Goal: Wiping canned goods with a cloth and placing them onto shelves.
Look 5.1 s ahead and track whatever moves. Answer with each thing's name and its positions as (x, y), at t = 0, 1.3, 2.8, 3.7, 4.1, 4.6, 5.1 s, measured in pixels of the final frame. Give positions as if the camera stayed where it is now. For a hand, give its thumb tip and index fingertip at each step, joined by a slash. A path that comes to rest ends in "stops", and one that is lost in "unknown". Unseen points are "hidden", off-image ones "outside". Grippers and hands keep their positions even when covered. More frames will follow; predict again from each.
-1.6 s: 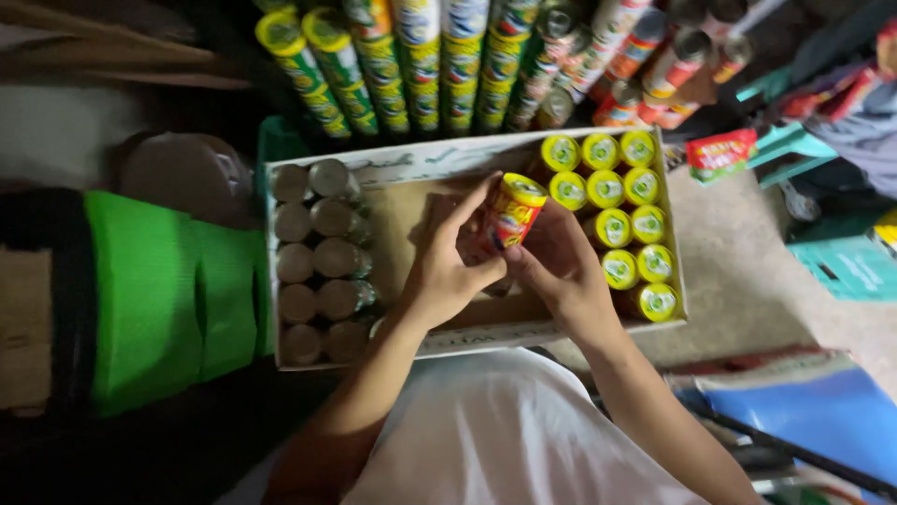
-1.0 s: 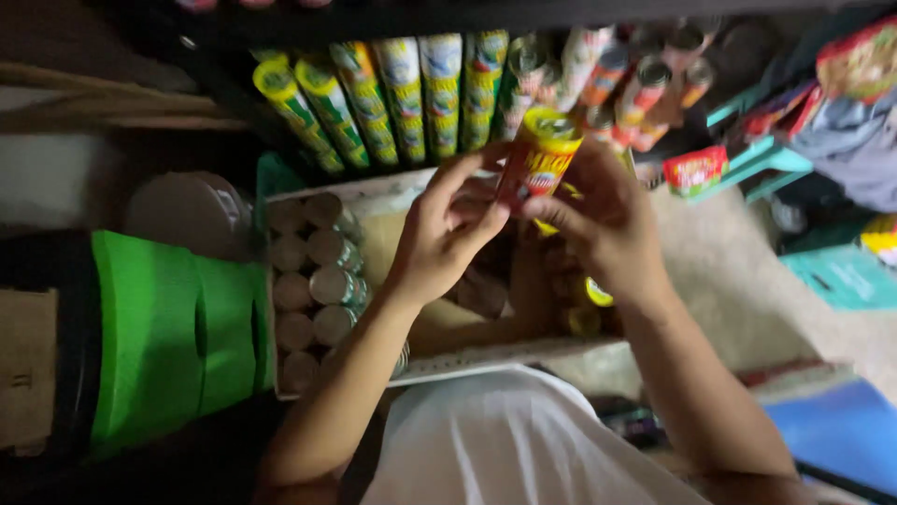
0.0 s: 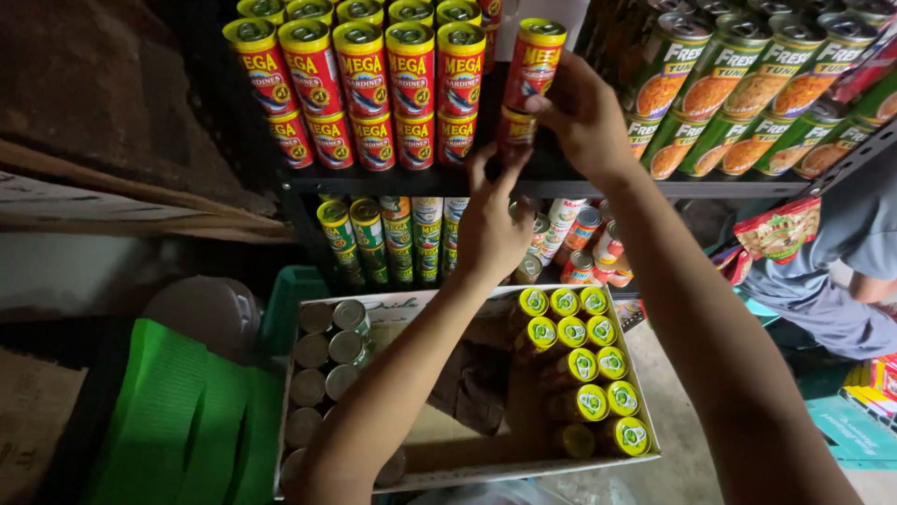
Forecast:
red sardine can with yellow lid: (534, 65) (548, 71) (500, 17) (498, 14) (490, 2) hidden hidden
red sardine can with yellow lid: (516, 132) (530, 137) (496, 73) (495, 71) (489, 52) hidden hidden
red sardine can with yellow lid: (538, 335) (538, 335) (538, 335) (538, 335) (538, 335) (538, 335) (559, 317)
left hand: (522, 208)/(527, 147) (521, 218)/(530, 155) (528, 223)/(538, 181) (525, 226)/(535, 183) (523, 226)/(536, 163) (544, 225)/(545, 170) (576, 348)/(579, 303)
right hand: (528, 109)/(536, 57) (551, 113)/(543, 72) (485, 91)/(502, 80) (487, 98)/(505, 77) (495, 128)/(526, 100) (592, 382)/(577, 358) (697, 339)/(696, 328)

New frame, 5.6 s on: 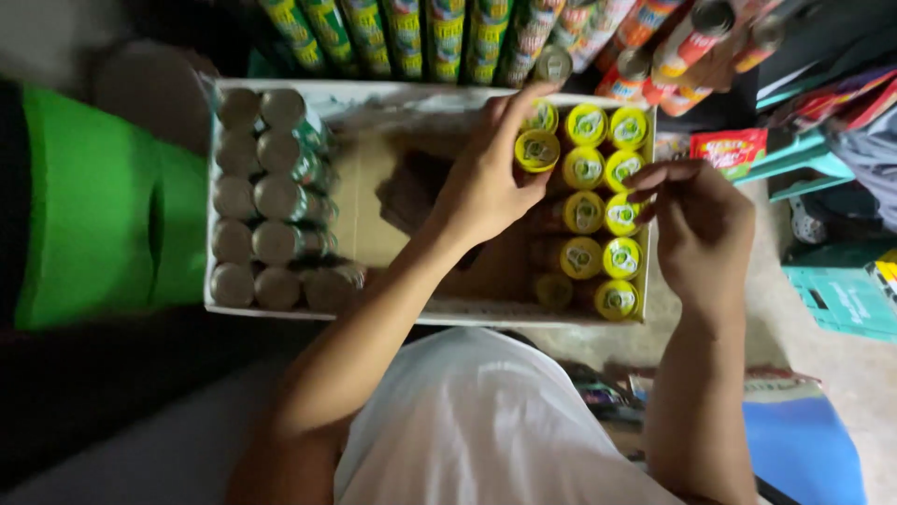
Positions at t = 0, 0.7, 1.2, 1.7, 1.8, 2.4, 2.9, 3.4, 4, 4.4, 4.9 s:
red sardine can with yellow lid: (535, 154) (385, 95) (382, 100) (383, 96) (385, 97) (399, 106) (433, 135) (401, 121) (402, 113) (375, 91) (386, 117)
dark brown cloth: (418, 196) (431, 205) (405, 202) (411, 200) (415, 203) (445, 41) (380, 45) (333, 68) (338, 52) (299, 94) (312, 59)
left hand: (538, 177)/(547, 87) (354, 64)/(385, 62) (356, 61)/(387, 59) (358, 61)/(390, 59) (358, 60)/(390, 58) (388, 56)/(413, 67) (411, 104)/(440, 99) (363, 78)/(399, 66) (373, 90)/(403, 90) (363, 80)/(392, 80) (364, 81)/(393, 86)
right hand: (660, 204)/(646, 181) (467, 204)/(448, 169) (458, 182)/(449, 185) (436, 183)/(419, 161) (441, 190)/(428, 166) (466, 115)/(482, 57) (407, 113)/(408, 35) (392, 144)/(346, 63) (399, 132)/(349, 55) (356, 174)/(319, 114) (362, 149)/(349, 63)

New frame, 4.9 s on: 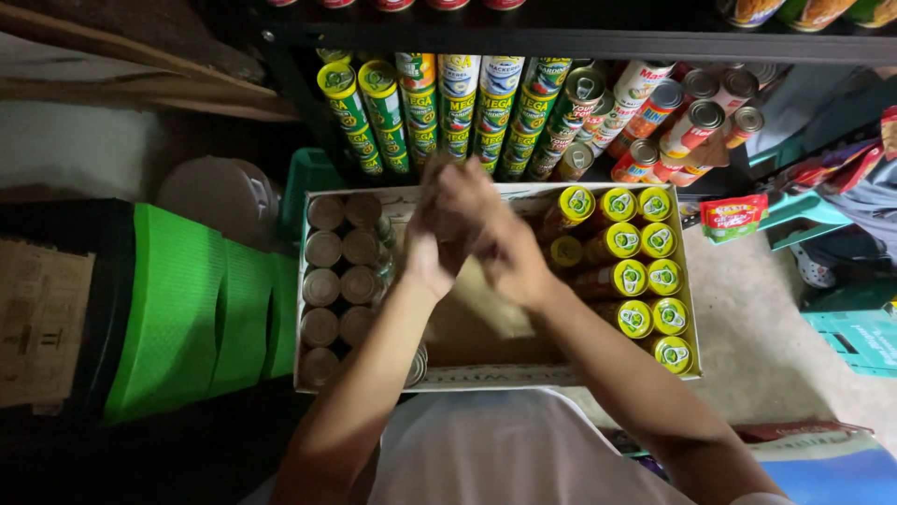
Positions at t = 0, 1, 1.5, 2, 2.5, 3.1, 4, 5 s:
red sardine can with yellow lid: (451, 217) (472, 206) (471, 207) (464, 207) (465, 175) (453, 180) (480, 185) (469, 188)
dark brown cloth: (451, 199) (493, 177) (487, 188) (486, 194) (518, 211) (517, 206) (511, 218) (523, 207)
left hand: (432, 190)/(452, 191) (452, 172)/(482, 174) (449, 162)/(486, 163) (440, 170)/(474, 172) (456, 175)/(472, 169) (448, 173)/(456, 161) (495, 192)/(494, 164) (471, 187)/(488, 171)
right hand: (455, 252)/(447, 188) (481, 219)/(483, 178) (484, 233)/(504, 158) (485, 228)/(488, 179) (496, 225)/(518, 188) (486, 230)/(507, 209) (494, 233)/(515, 213) (517, 194)/(526, 177)

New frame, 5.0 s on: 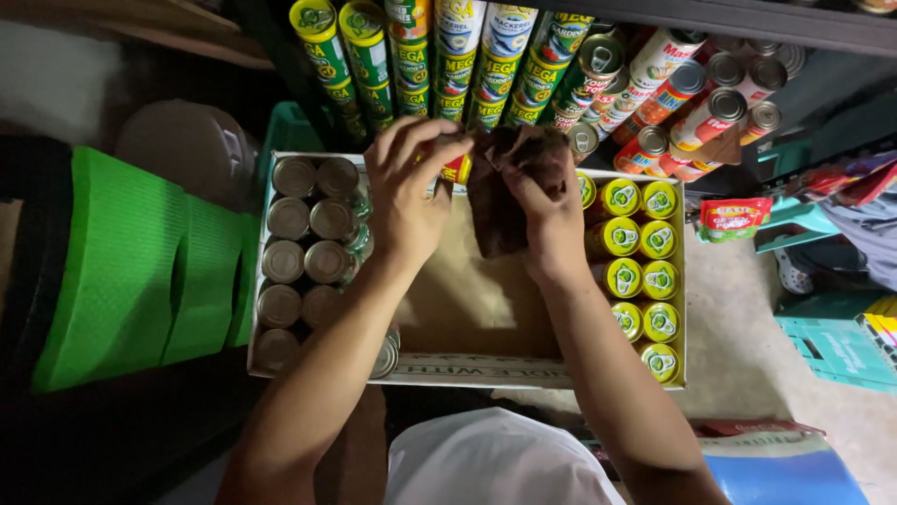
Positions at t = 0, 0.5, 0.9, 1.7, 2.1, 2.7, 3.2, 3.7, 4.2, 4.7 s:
red sardine can with yellow lid: (448, 163) (457, 166) (448, 147) (446, 150) (478, 165) (558, 92) outside outside outside outside
dark brown cloth: (507, 189) (521, 174) (499, 184) (464, 263) (464, 263) (464, 263) (464, 263) (464, 263) (464, 263) (462, 245)
left hand: (452, 162)/(471, 145) (464, 178)/(476, 150) (457, 162)/(459, 121) (424, 126)/(425, 94) (465, 159)/(473, 124) (539, 117)/(539, 57) outside outside (487, 194)/(501, 194) (467, 262)/(477, 218)
right hand: (502, 174)/(514, 156) (506, 183)/(531, 165) (477, 219)/(509, 191) (491, 203)/(494, 146) (457, 198)/(491, 149) (541, 131)/(592, 70) outside outside (518, 149)/(530, 106) (479, 249)/(478, 216)

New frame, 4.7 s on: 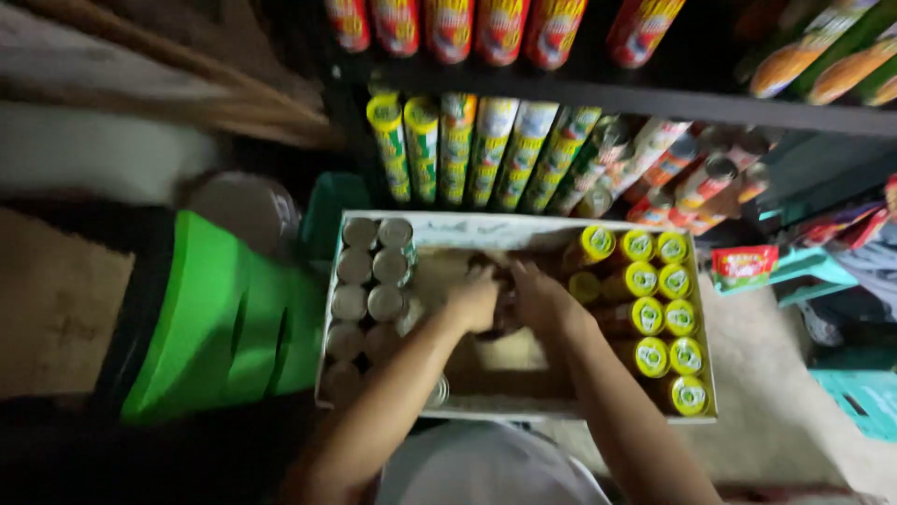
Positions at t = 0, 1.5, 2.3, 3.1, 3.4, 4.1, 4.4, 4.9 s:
red sardine can with yellow lid: (580, 289) (582, 287) hidden (484, 216) (488, 247) (486, 222) (480, 256) (472, 209)
dark brown cloth: (496, 297) (679, 244) (500, 228) (478, 243) (493, 209) (489, 260) (483, 219) (473, 239)
left hand: (498, 316)/(505, 275) (582, 309)/(550, 289) (500, 217)/(514, 229) (461, 204)/(510, 206) (478, 220)/(503, 213) (469, 215)/(504, 213) (470, 222)/(499, 215) (461, 193)/(500, 198)
right hand: (511, 302)/(508, 271) (688, 263)/(701, 241) (519, 283)/(503, 209) (488, 311)/(458, 242) (511, 254)/(492, 196) (500, 313)/(474, 280) (500, 266)/(485, 216) (492, 263)/(473, 233)

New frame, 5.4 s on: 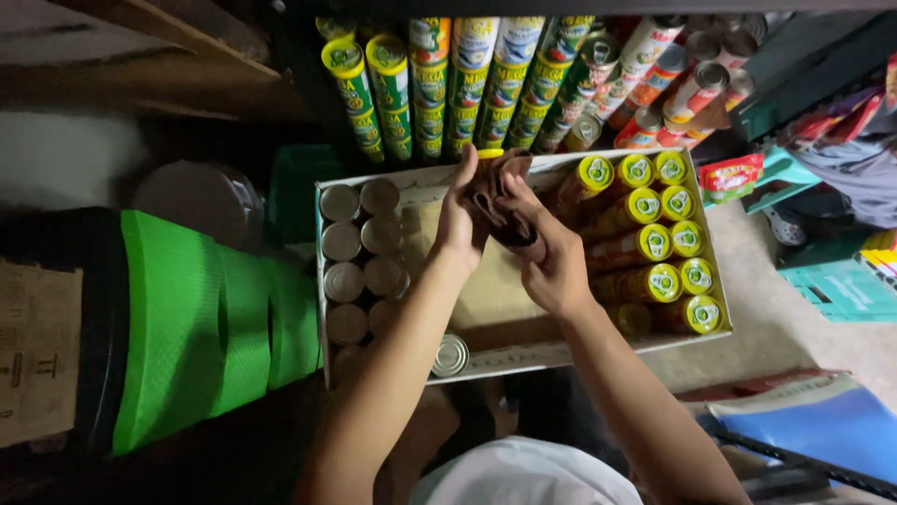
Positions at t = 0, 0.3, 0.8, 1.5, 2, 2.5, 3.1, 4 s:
red sardine can with yellow lid: (489, 171) (489, 173) (489, 166) (507, 206) (476, 158) (497, 156) (495, 163) (507, 179)
dark brown cloth: (503, 206) (503, 207) (506, 200) (538, 199) (501, 195) (545, 200) (544, 206) (562, 199)
left hand: (468, 149)/(504, 150) (470, 147)/(508, 152) (472, 154)/(502, 159) (484, 165)/(500, 184) (450, 152)/(483, 148) (499, 159)/(481, 134) (493, 164)/(478, 159) (521, 198)/(526, 161)
right hand: (520, 226)/(499, 198) (522, 232)/(499, 197) (526, 240)/(500, 196) (534, 218)/(534, 179) (519, 242)/(495, 202) (522, 218)/(544, 201) (540, 217)/(557, 199) (562, 211)/(580, 198)

